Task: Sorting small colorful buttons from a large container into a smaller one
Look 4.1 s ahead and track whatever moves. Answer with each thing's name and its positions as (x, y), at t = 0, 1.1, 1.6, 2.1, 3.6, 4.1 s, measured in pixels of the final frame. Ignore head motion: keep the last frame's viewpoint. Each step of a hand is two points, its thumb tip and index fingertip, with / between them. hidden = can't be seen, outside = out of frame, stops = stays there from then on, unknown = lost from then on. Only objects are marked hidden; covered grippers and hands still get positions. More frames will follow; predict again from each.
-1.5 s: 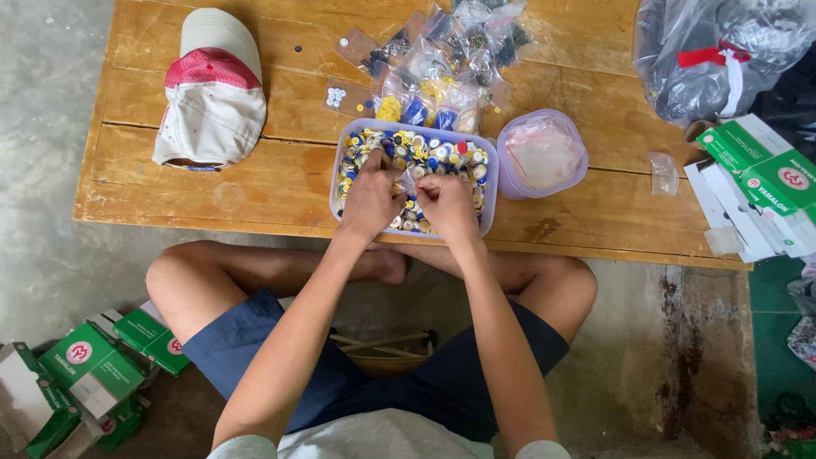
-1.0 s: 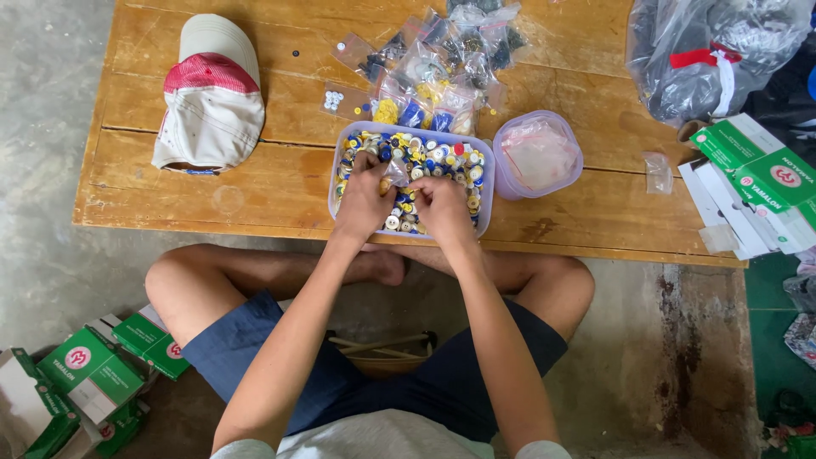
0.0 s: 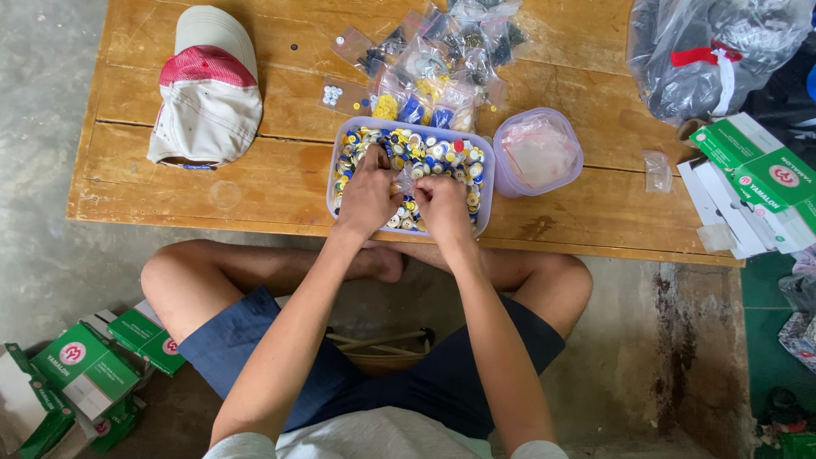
small clear zip bag of orange buttons: (402, 182) (392, 172) (390, 172) (400, 179) (397, 176) (361, 150)
left hand: (399, 197)/(398, 183) (404, 184)/(409, 179) (402, 183)/(411, 175) (418, 190)/(415, 171) (418, 186)/(411, 172) (372, 144)/(378, 157)
right hand: (414, 190)/(408, 186) (420, 178)/(415, 170) (416, 180)/(413, 172) (424, 175)/(420, 164) (416, 181)/(403, 171) (397, 195)/(396, 201)

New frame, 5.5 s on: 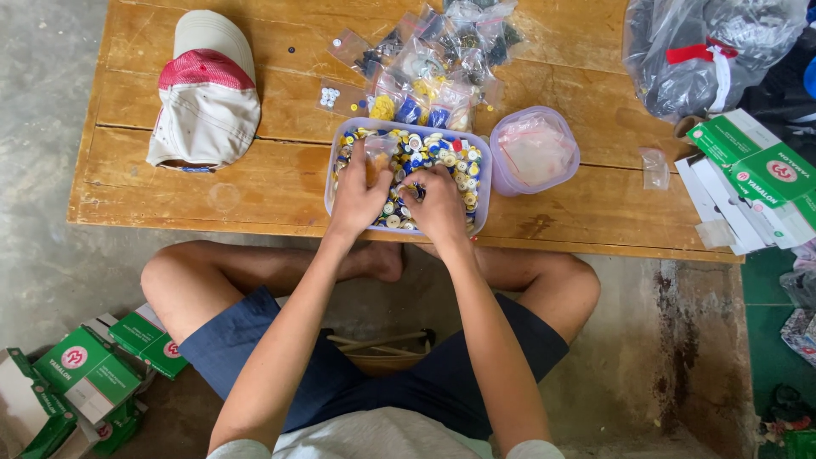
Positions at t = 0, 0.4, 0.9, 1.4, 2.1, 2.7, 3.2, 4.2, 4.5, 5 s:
small clear zip bag of orange buttons: (379, 154) (403, 167) (408, 173) (367, 156) (367, 137) (370, 151) (382, 165) (387, 186) stops
left hand: (384, 172)/(382, 150) (397, 156)/(416, 165) (409, 173)/(417, 163) (350, 139)/(353, 126) (368, 160)/(359, 113) (370, 169)/(358, 139) (379, 180)/(377, 162) (391, 202)/(385, 197) (395, 201)/(388, 193) (396, 205)/(397, 188)
right hand: (404, 192)/(405, 183) (432, 168)/(436, 165) (420, 176)/(431, 175) (391, 198)/(393, 206) (410, 182)/(407, 168) (410, 173)/(417, 146) (404, 165)/(404, 158) (407, 164)/(404, 163) stops

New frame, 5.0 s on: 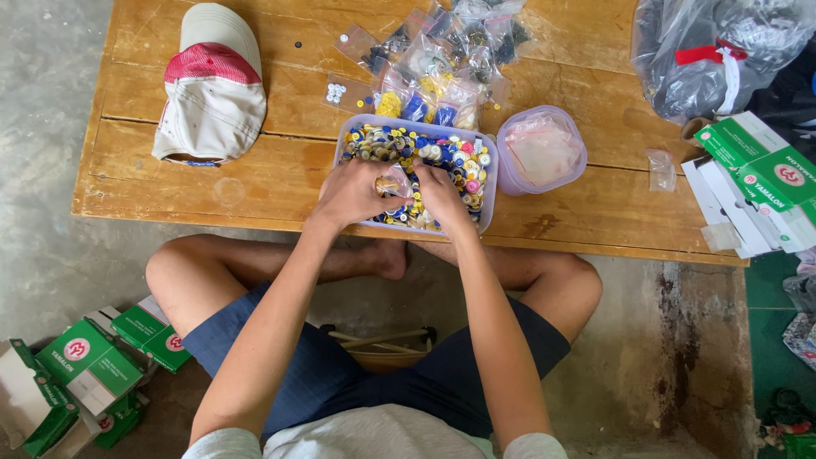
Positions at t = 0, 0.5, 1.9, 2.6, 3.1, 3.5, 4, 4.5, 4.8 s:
small clear zip bag of orange buttons: (391, 184) (389, 180) (388, 179) (385, 173) (384, 173) (385, 171) (384, 168) (378, 164) (377, 165)
left hand: (402, 201)/(403, 184) (396, 197)/(401, 181) (393, 191)/(394, 184) (388, 183)/(384, 181) (386, 178)/(388, 175) (386, 177)/(390, 174) (386, 175)/(389, 172) (384, 166)/(390, 159) (383, 167)/(390, 157)
right hand: (414, 157)/(412, 164) (415, 156)/(413, 166) (412, 154)/(410, 156) (415, 173)/(409, 168) (414, 175)/(405, 173) (413, 177)/(404, 186) (411, 177)/(401, 179) (417, 170)/(410, 163) (399, 183)/(392, 182)

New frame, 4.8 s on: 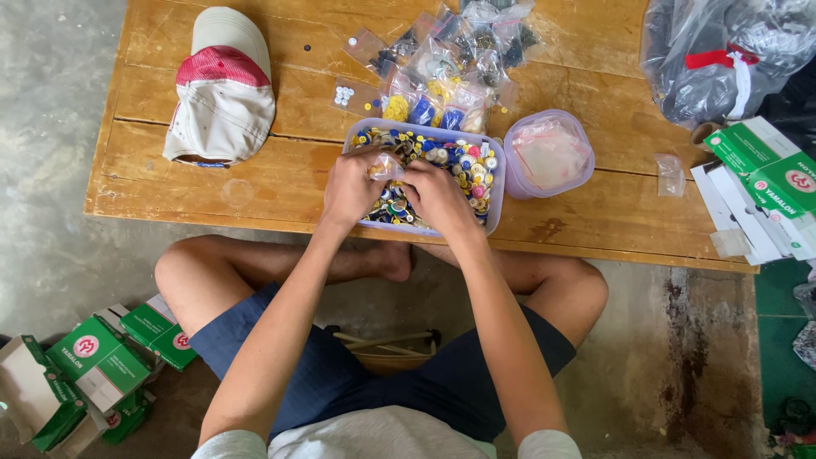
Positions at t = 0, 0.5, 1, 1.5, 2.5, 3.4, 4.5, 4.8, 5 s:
small clear zip bag of orange buttons: (384, 168) (389, 171) (388, 169) (393, 171) (391, 175) (392, 173) (403, 181) (385, 158) (375, 153)
left hand: (390, 170)/(397, 160) (386, 177)/(394, 166) (396, 175)/(405, 169) (415, 179)/(420, 171) (410, 177)/(418, 165) (411, 178)/(416, 158) (424, 196)/(423, 172) (413, 163)/(392, 135) (400, 155)/(369, 134)
right hand: (405, 187)/(398, 185) (403, 192)/(401, 188) (422, 172)/(424, 164) (421, 175)/(423, 167) (420, 179)/(418, 166) (419, 179)/(419, 167) (419, 178)/(417, 169) (442, 179)/(430, 178) (421, 182)/(411, 187)

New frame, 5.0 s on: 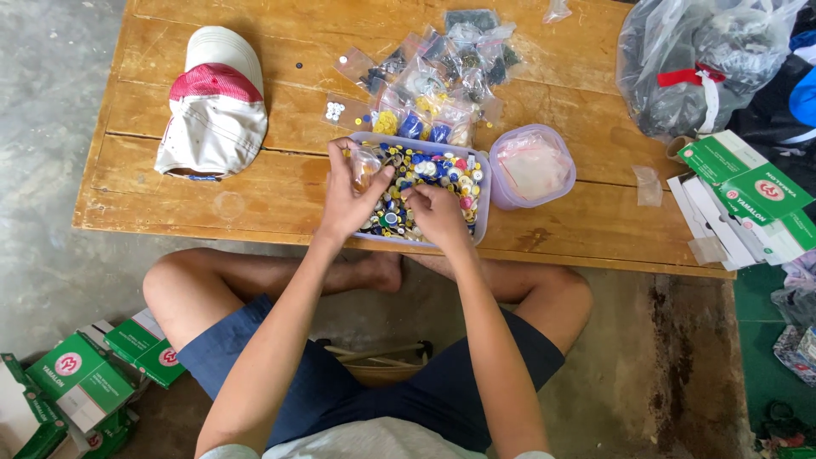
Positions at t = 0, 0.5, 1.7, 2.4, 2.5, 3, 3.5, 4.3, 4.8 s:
small clear zip bag of orange buttons: (365, 166) (369, 158) (377, 162) (374, 162) (374, 162) (374, 160) (375, 160) (392, 187) (385, 160)
left hand: (389, 168)/(359, 148) (374, 159)/(377, 152) (388, 164)/(380, 155) (387, 165)/(378, 156) (387, 166)/(378, 156) (386, 166)/(378, 156) (383, 165)/(381, 159) (407, 199)/(411, 178) (388, 166)/(391, 155)
right hand: (410, 193)/(401, 198) (401, 198)/(397, 185) (400, 204)/(399, 195) (407, 198)/(398, 187) (404, 201)/(395, 189) (405, 196)/(398, 189) (400, 199)/(397, 193) (420, 179)/(415, 162) (435, 169)/(423, 172)

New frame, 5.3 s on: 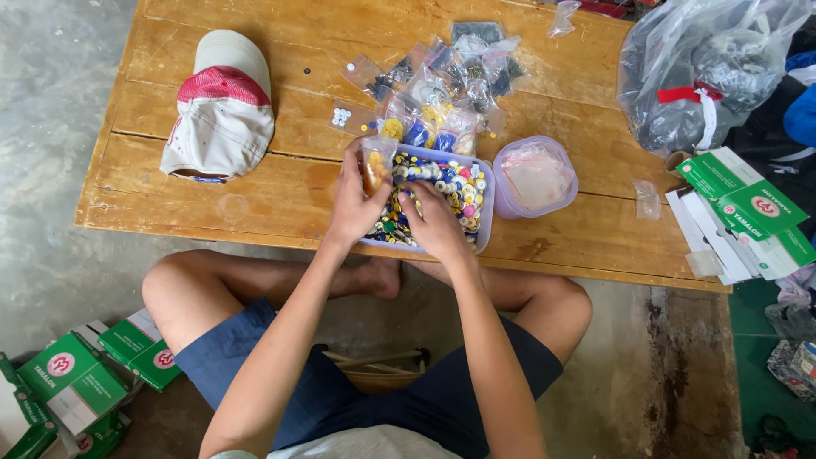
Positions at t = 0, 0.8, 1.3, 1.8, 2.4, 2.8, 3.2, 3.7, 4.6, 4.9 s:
small clear zip bag of orange buttons: (377, 163) (378, 166) (384, 168) (383, 165) (377, 161) (387, 171) (401, 182) (406, 189) (380, 160) (374, 164)
left hand: (387, 179)/(367, 137) (386, 173)/(376, 154) (396, 179)/(386, 172) (400, 177)/(374, 155) (390, 170)/(373, 147) (406, 177)/(390, 168) (407, 186)/(409, 178) (412, 199)/(414, 189) (385, 168)/(378, 146) (388, 169)/(365, 145)
right hand: (401, 189)/(402, 183) (403, 215)/(402, 201) (397, 219)/(396, 202) (413, 206)/(403, 195) (401, 218)/(396, 202) (411, 199)/(404, 193) (437, 184)/(432, 174) (436, 188)/(432, 173) (416, 196)/(408, 208) (393, 206)/(389, 211)

